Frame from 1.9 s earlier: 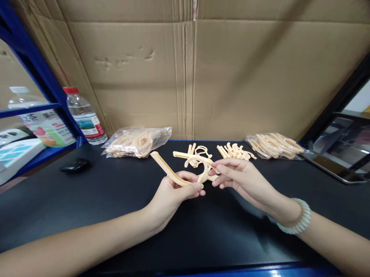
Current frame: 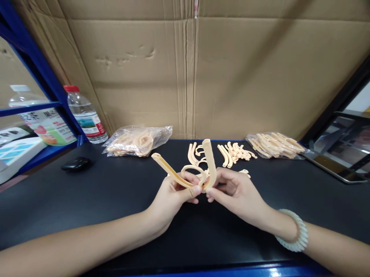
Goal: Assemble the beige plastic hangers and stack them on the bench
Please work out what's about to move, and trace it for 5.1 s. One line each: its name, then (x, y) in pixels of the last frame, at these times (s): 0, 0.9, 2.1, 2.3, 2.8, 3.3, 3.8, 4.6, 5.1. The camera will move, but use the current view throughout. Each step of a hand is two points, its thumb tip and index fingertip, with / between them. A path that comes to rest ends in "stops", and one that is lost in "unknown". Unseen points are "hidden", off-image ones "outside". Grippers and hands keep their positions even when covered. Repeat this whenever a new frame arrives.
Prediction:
beige hanger arm: (176, 178) (191, 188) (186, 185) (186, 185) (186, 185) hidden hidden hidden hidden
beige hanger hook: (197, 168) (208, 167) (206, 163) (206, 163) (206, 163) hidden hidden hidden hidden
beige hanger arm: (212, 166) (228, 187) (232, 187) stops
beige hanger arm: (190, 155) (190, 155) (186, 154) (181, 153) (180, 149) (187, 172) (189, 175) (181, 179) (176, 179)
beige hanger hook: (201, 150) (201, 150) (203, 148) (208, 140) (233, 144) (221, 161) (223, 162) (220, 173) (209, 166)
left hand: (206, 187)/(199, 186) (182, 184)/(183, 188) (188, 152)/(182, 152) (185, 151)/(181, 149) (184, 150)/(183, 151) (190, 176)/(187, 173) (194, 178)/(188, 176) (210, 191)/(208, 187) (206, 184)/(205, 177)
right hand: (205, 192)/(207, 191) (239, 187)/(242, 188) (205, 148)/(209, 149) (209, 141)/(213, 143) (215, 162)/(217, 159) (210, 179)/(211, 179) (209, 180)/(216, 179) (208, 190)/(212, 190) (224, 164)/(219, 162)

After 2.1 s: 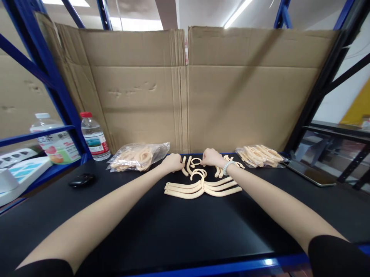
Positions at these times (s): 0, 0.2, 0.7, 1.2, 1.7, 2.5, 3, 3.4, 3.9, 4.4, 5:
beige hanger arm: (184, 166) (179, 166) (178, 162) (183, 177) (185, 179) (179, 183) (175, 184) (174, 185) (173, 185) (174, 186) (171, 184)
beige hanger hook: (198, 161) (202, 153) (216, 155) (207, 167) (209, 168) (207, 176) (199, 173) (199, 174) (200, 174) (200, 175) (196, 174)
beige hanger arm: (211, 163) (211, 163) (211, 163) (211, 163) (211, 163) (211, 163) (211, 163) (211, 163) (210, 165) (212, 166) (199, 154)
left hand: (185, 165)/(180, 165) (183, 164)/(179, 162) (181, 162)/(181, 164) (186, 183)/(184, 181) (190, 185)/(185, 183) (203, 195)/(201, 192) (199, 190)/(199, 185) (201, 191)/(198, 187) (201, 193)/(197, 189) (200, 191)/(199, 186) (199, 191)/(194, 190)
right hand: (200, 160)/(204, 161) (203, 155)/(207, 156) (205, 170)/(208, 169) (202, 184)/(204, 185) (202, 185)/(207, 185) (201, 193)/(204, 194) (216, 174)/(212, 172) (218, 165)/(213, 169) (218, 169)/(216, 173) (216, 171)/(214, 175) (214, 166)/(214, 161)

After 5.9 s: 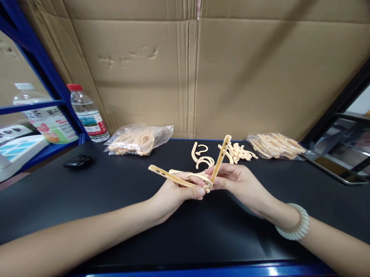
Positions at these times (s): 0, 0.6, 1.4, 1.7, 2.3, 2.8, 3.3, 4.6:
beige hanger arm: hidden hidden (188, 185) (191, 183) (195, 179) (191, 173) (187, 171) hidden
beige hanger arm: (233, 185) (233, 185) (233, 185) (230, 182) (226, 178) (226, 174) hidden hidden
beige hanger arm: (176, 179) (174, 180) (181, 165) (190, 188) (193, 185) (190, 178) (186, 176) hidden
beige hanger hook: (199, 176) (199, 174) (209, 145) (218, 165) (213, 161) (211, 157) (209, 157) hidden
beige hanger arm: (219, 162) (218, 168) (231, 169) (231, 189) (228, 184) (230, 179) stops
beige hanger hook: (203, 146) (203, 146) (203, 146) (203, 146) (203, 146) (203, 146) (203, 145) (219, 154)
beige plastic hanger: (213, 176) (213, 176) (213, 176) (213, 176) (212, 172) (211, 168) stops
beige plastic hanger: (213, 172) (213, 172) (213, 172) (213, 172) (212, 169) (211, 165) stops
left hand: (209, 194)/(208, 190) (207, 191)/(203, 186) (185, 169)/(183, 165) (182, 185)/(179, 183) (183, 184)/(183, 187) (183, 178)/(188, 172) (195, 150)/(190, 150) (207, 177)/(205, 173)
right hand: (210, 182)/(206, 175) (208, 186)/(210, 184) (239, 167)/(240, 163) (242, 188)/(244, 187) (237, 183)/(241, 182) (232, 169)/(234, 167) (199, 141)/(202, 142) (212, 165)/(209, 162)

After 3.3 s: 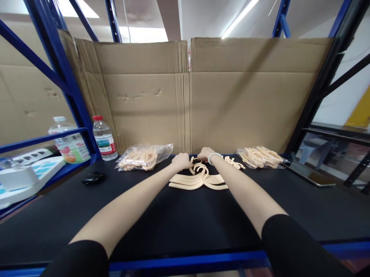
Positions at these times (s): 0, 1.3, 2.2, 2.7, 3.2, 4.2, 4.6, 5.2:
beige hanger arm: (191, 164) (187, 167) (184, 177) (189, 174) (180, 173) (178, 173) (176, 174) (180, 177)
beige hanger hook: (199, 159) (205, 162) (203, 168) (205, 173) (201, 168) (198, 166) (186, 167) (189, 174)
beige hanger arm: (214, 163) (214, 163) (214, 163) (214, 163) (217, 164) (200, 163) (209, 164) (201, 167)
left hand: (193, 164)/(188, 164) (200, 182)/(199, 180) (200, 189)/(200, 183) (202, 189)/(201, 191) (196, 181)/(195, 182) (198, 182)/(195, 181) (197, 182)/(197, 180) (199, 188)/(198, 186)
right hand: (196, 156)/(199, 156) (202, 172)/(201, 171) (197, 184)/(201, 185) (198, 186)/(201, 186) (217, 166)/(211, 167) (210, 161)/(208, 163) (200, 176)/(199, 176) (199, 184)/(194, 177)

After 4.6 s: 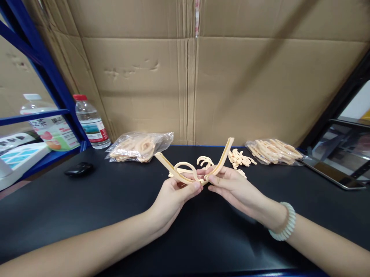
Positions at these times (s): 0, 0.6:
beige hanger hook: (190, 166) (194, 176)
beige hanger arm: (222, 162) (210, 165)
left hand: (203, 183)/(202, 180) (206, 192)/(203, 189)
right hand: (207, 175)/(206, 174) (206, 187)/(199, 176)

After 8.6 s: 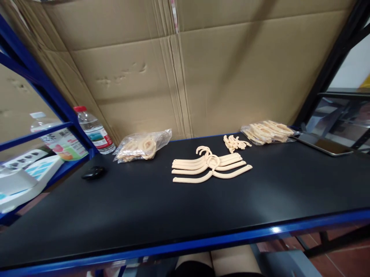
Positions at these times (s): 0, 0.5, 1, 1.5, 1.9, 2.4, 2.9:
beige hanger arm: (193, 180) (193, 180) (193, 180) (191, 174) (189, 170) (187, 171) (185, 168)
beige hanger hook: (216, 160) (216, 160) (216, 160) (216, 160) (206, 153) (205, 142) (195, 137)
beige hanger arm: (233, 174) (233, 174) (233, 174) (233, 174) (220, 157) (211, 159) (203, 146)
small beige plastic clip: hidden hidden hidden hidden (226, 140) (244, 121) (224, 143)

